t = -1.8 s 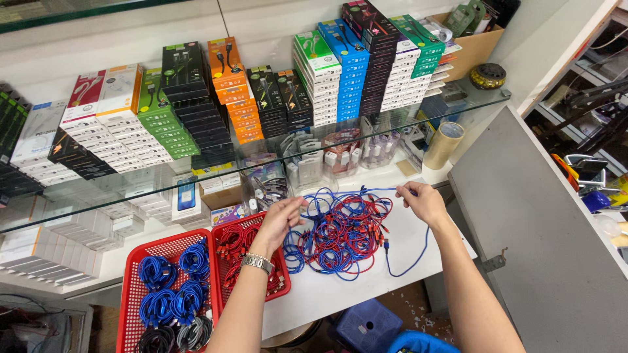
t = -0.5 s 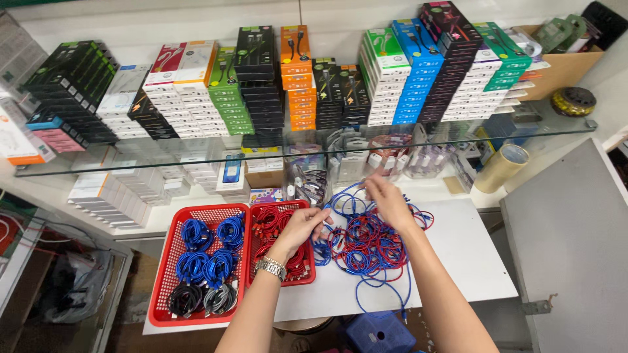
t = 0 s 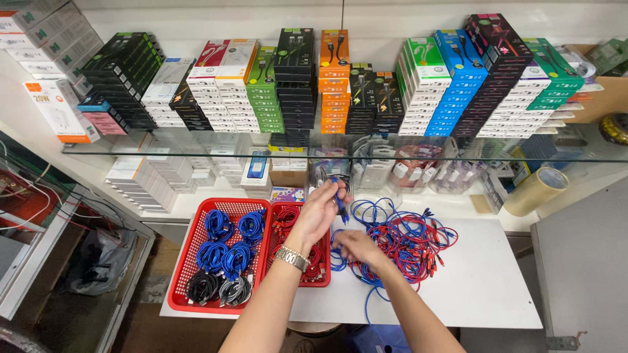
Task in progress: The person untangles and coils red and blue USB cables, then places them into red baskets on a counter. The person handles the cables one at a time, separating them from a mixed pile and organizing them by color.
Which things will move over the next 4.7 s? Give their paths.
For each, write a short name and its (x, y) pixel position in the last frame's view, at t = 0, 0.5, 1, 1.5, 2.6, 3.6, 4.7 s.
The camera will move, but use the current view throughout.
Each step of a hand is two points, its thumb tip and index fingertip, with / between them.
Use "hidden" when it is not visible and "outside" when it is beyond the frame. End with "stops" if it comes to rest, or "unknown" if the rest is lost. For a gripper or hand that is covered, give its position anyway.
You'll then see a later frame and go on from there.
blue braided USB cable: (339, 194) (345, 216) (330, 189) (346, 206) (321, 180) (310, 178) (344, 191)
left hand: (334, 185)/(342, 186) (341, 215)/(344, 231) (338, 189)/(342, 193) (338, 192)/(340, 204) (333, 186)/(335, 188) (310, 166)/(316, 163) (358, 194)/(359, 199)
right hand: (337, 236)/(336, 247) (383, 200)/(379, 205) (344, 236)/(334, 247) (388, 223)/(385, 230) (363, 242)/(357, 248) (373, 253)/(365, 255) (360, 237)/(359, 237)

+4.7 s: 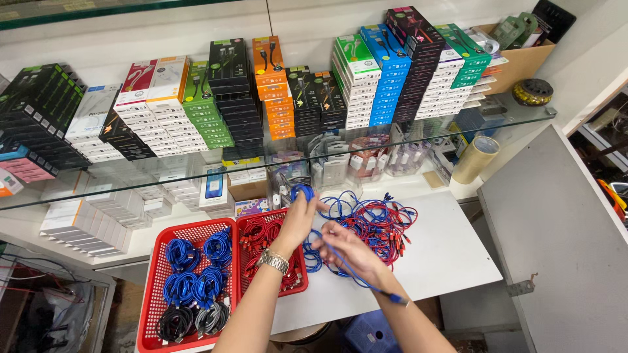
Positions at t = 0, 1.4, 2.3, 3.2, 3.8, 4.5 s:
blue braided USB cable: (302, 194) (325, 210) (355, 228) (298, 221) (221, 240) (212, 240)
left hand: (316, 195)/(319, 199) (332, 210)/(333, 219) (347, 227)/(353, 225) (286, 223)/(283, 218) (212, 248)/(209, 245) (200, 242)/(197, 239)
right hand: (326, 236)/(325, 236) (338, 221)/(338, 212) (358, 223)/(353, 220) (308, 218)/(307, 214) (232, 230)/(229, 225) (222, 234)/(218, 225)

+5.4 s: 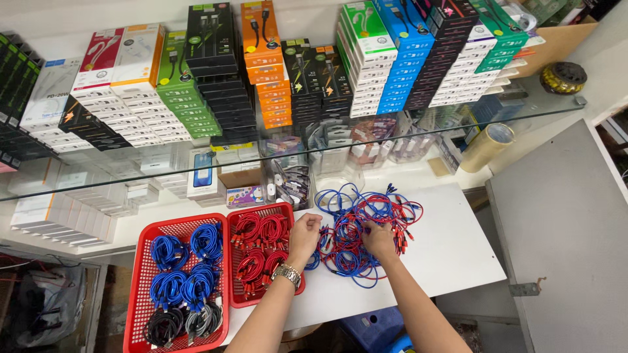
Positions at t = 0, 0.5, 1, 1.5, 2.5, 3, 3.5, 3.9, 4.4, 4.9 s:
red braided USB cable: (347, 231) (347, 233) (349, 211) (305, 183) (382, 214) (356, 200) (341, 186) (365, 202) (405, 191) (398, 197)
left hand: (318, 221)/(319, 218) (332, 226)/(335, 225) (339, 207)/(348, 205) (300, 192)/(310, 199) (351, 216)/(357, 217) (341, 196)/(352, 197) (301, 189)/(312, 195) (304, 189)/(308, 190) (368, 196)/(385, 205) (342, 193)/(351, 200)
right hand: (363, 233)/(363, 224) (352, 233)/(354, 226) (364, 200)/(355, 189) (376, 209)/(373, 214) (415, 204)/(404, 207) (357, 269)/(353, 267) (410, 203)/(404, 215) (447, 188)/(434, 200) (435, 193)/(425, 164) (465, 194)/(455, 190)

